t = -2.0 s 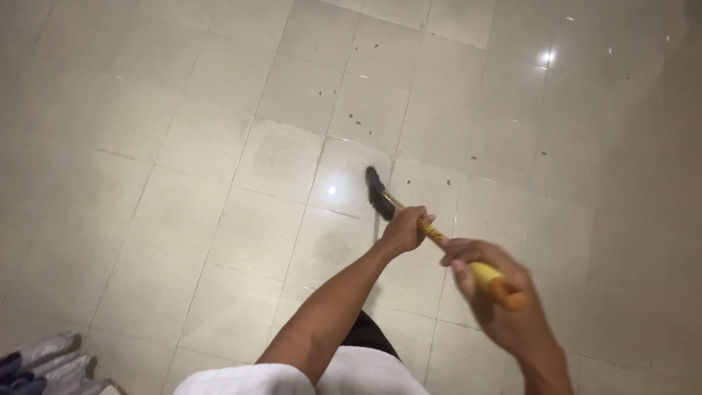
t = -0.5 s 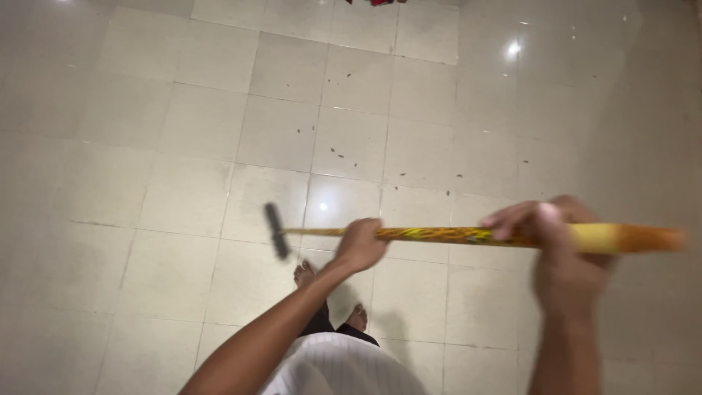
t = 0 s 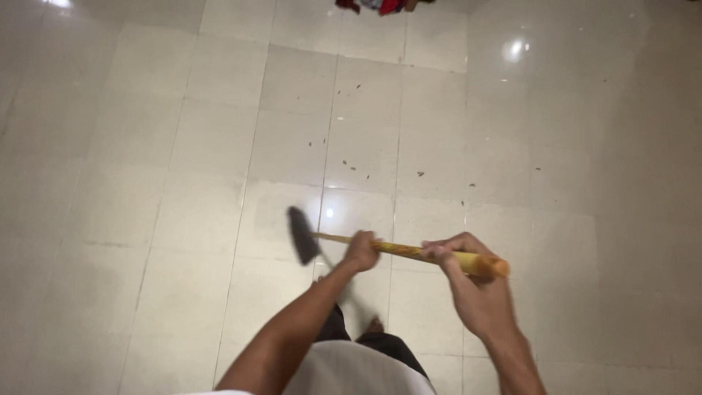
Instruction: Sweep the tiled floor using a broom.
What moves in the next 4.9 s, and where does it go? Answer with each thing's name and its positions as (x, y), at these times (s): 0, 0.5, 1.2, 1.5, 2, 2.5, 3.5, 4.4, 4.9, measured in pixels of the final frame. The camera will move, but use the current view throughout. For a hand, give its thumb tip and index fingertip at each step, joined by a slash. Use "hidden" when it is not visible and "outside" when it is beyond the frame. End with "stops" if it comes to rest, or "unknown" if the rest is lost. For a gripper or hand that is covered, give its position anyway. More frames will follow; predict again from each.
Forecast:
broom with yellow patterned handle: (389, 248) (461, 201) (445, 158) (487, 117) (347, 109) (402, 73) (359, 62) (319, 51) outside
left hand: (379, 239)/(371, 245) (438, 207)/(431, 213) (427, 169)/(418, 176) (477, 131)/(464, 143) (339, 134)/(333, 139) (412, 94)/(398, 105) (367, 87)/(359, 101) (312, 91)/(311, 91) outside/(412, 4)
right hand: (434, 249)/(428, 258) (573, 169)/(566, 191) (493, 130)/(486, 142) (543, 77)/(538, 92) (431, 53)/(423, 65) (411, 13)/(412, 33) outside/(349, 8) outside outside

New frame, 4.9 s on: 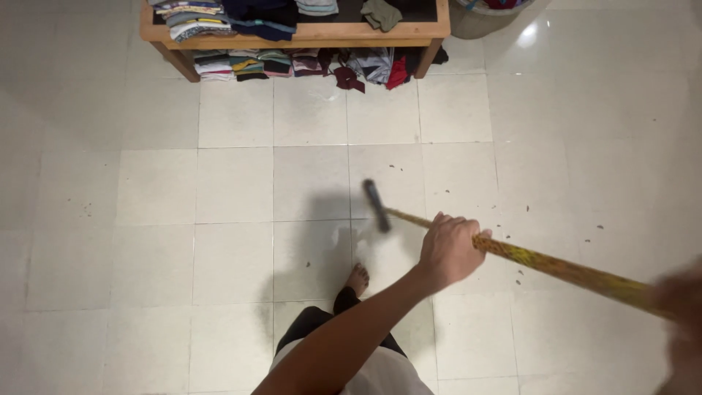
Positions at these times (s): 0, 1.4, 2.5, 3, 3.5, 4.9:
broom with yellow patterned handle: (496, 248) (316, 178) (302, 129) (373, 120) (366, 51) (280, 50)
left hand: (484, 235)/(469, 249) (315, 196)/(314, 197) (311, 144)/(303, 153) (387, 140)/(377, 151) (371, 68)/(364, 80) (275, 86)/(281, 82)
right hand: (638, 272)/(609, 289) (429, 150)/(411, 177) (391, 77)/(378, 116) (396, 76)/(389, 89) outside (299, 8)/(291, 10)

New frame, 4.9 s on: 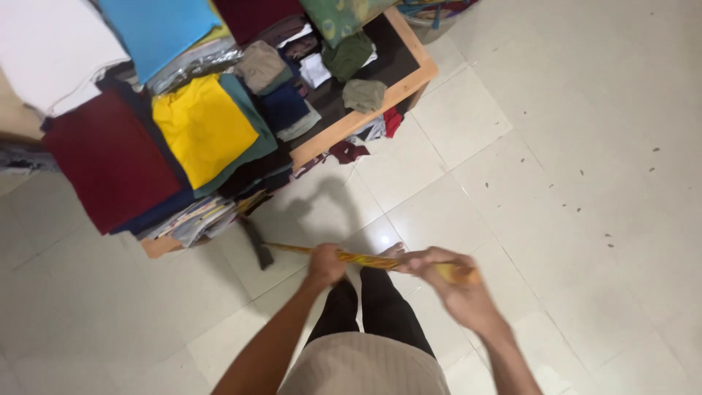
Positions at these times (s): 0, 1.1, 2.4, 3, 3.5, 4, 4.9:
broom with yellow patterned handle: (356, 259) (534, 202) (559, 153) (559, 136) (602, 126) (660, 102) (607, 30)
left hand: (342, 262)/(342, 251) (505, 190)/(493, 206) (543, 166)/(515, 175) (534, 146)/(508, 156) (582, 122)/(553, 135) (615, 124)/(591, 139) (553, 83)/(540, 87)
right hand: (410, 271)/(400, 274) (632, 206)/(614, 213) outside outside outside outside outside

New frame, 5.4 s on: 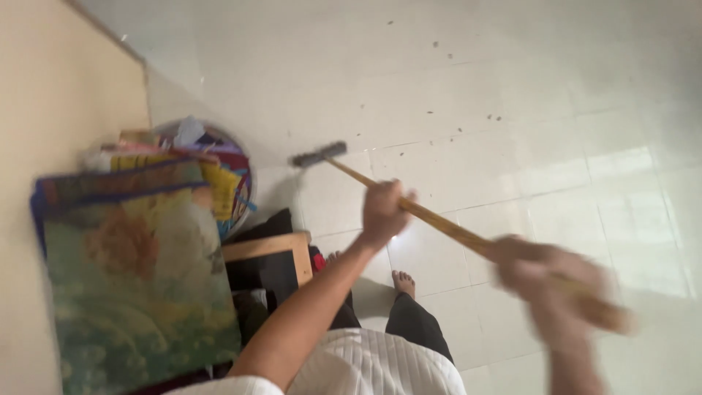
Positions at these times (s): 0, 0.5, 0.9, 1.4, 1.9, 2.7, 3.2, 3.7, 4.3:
broom with yellow patterned handle: (426, 215) (467, 295) (430, 248) outside (511, 315) (668, 380) (555, 224) outside (637, 223)
left hand: (416, 195)/(400, 206) (449, 291)/(445, 290) (414, 224)/(406, 228) outside/(545, 390) (464, 285)/(465, 280) (617, 363)/(608, 359) (512, 209)/(508, 208) outside (570, 211)/(568, 209)
right hand: (532, 263)/(522, 289) (517, 302)/(506, 317) (491, 311)/(479, 330) outside (601, 391)/outside outside (670, 284)/(646, 292) outside outside

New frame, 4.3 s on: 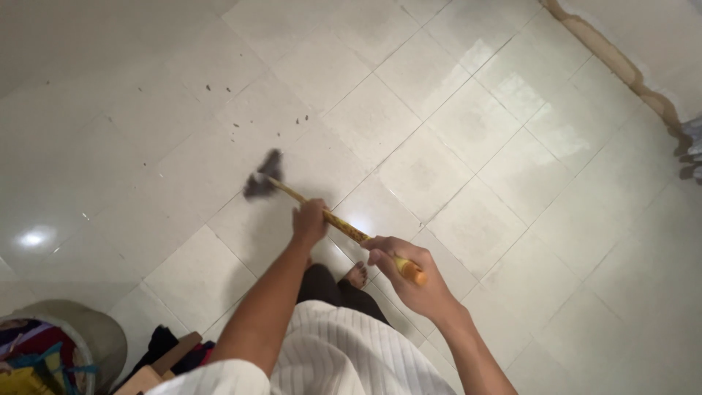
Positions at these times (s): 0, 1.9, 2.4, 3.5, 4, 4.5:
broom with yellow patterned handle: (339, 224) (593, 160) (473, 95) outside outside outside
left hand: (330, 215)/(329, 213) (566, 182)/(555, 190) (442, 122)/(442, 120) (445, 40)/(443, 47) outside outside
right hand: (376, 255)/(369, 258) (672, 108)/(659, 115) (536, 67)/(528, 78) outside outside outside

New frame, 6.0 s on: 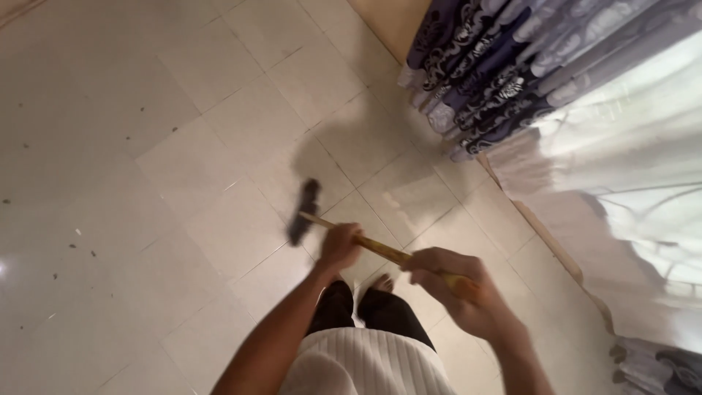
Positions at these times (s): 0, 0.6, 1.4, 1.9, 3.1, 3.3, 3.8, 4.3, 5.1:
broom with yellow patterned handle: (373, 246) (549, 239) (466, 200) (686, 216) (578, 113) (546, 95) outside (508, 53) outside
left hand: (361, 233)/(357, 241) (520, 240)/(514, 245) (429, 201)/(428, 205) (633, 229)/(624, 230) (557, 127)/(552, 138) (510, 116)/(507, 123) (537, 41)/(531, 39) (472, 87)/(469, 85) (472, 34)/(465, 32)
right hand: (415, 274)/(405, 270) outside (579, 207)/(570, 218) outside (633, 97)/(631, 101) (625, 67)/(621, 66) outside outside/(591, 6) outside

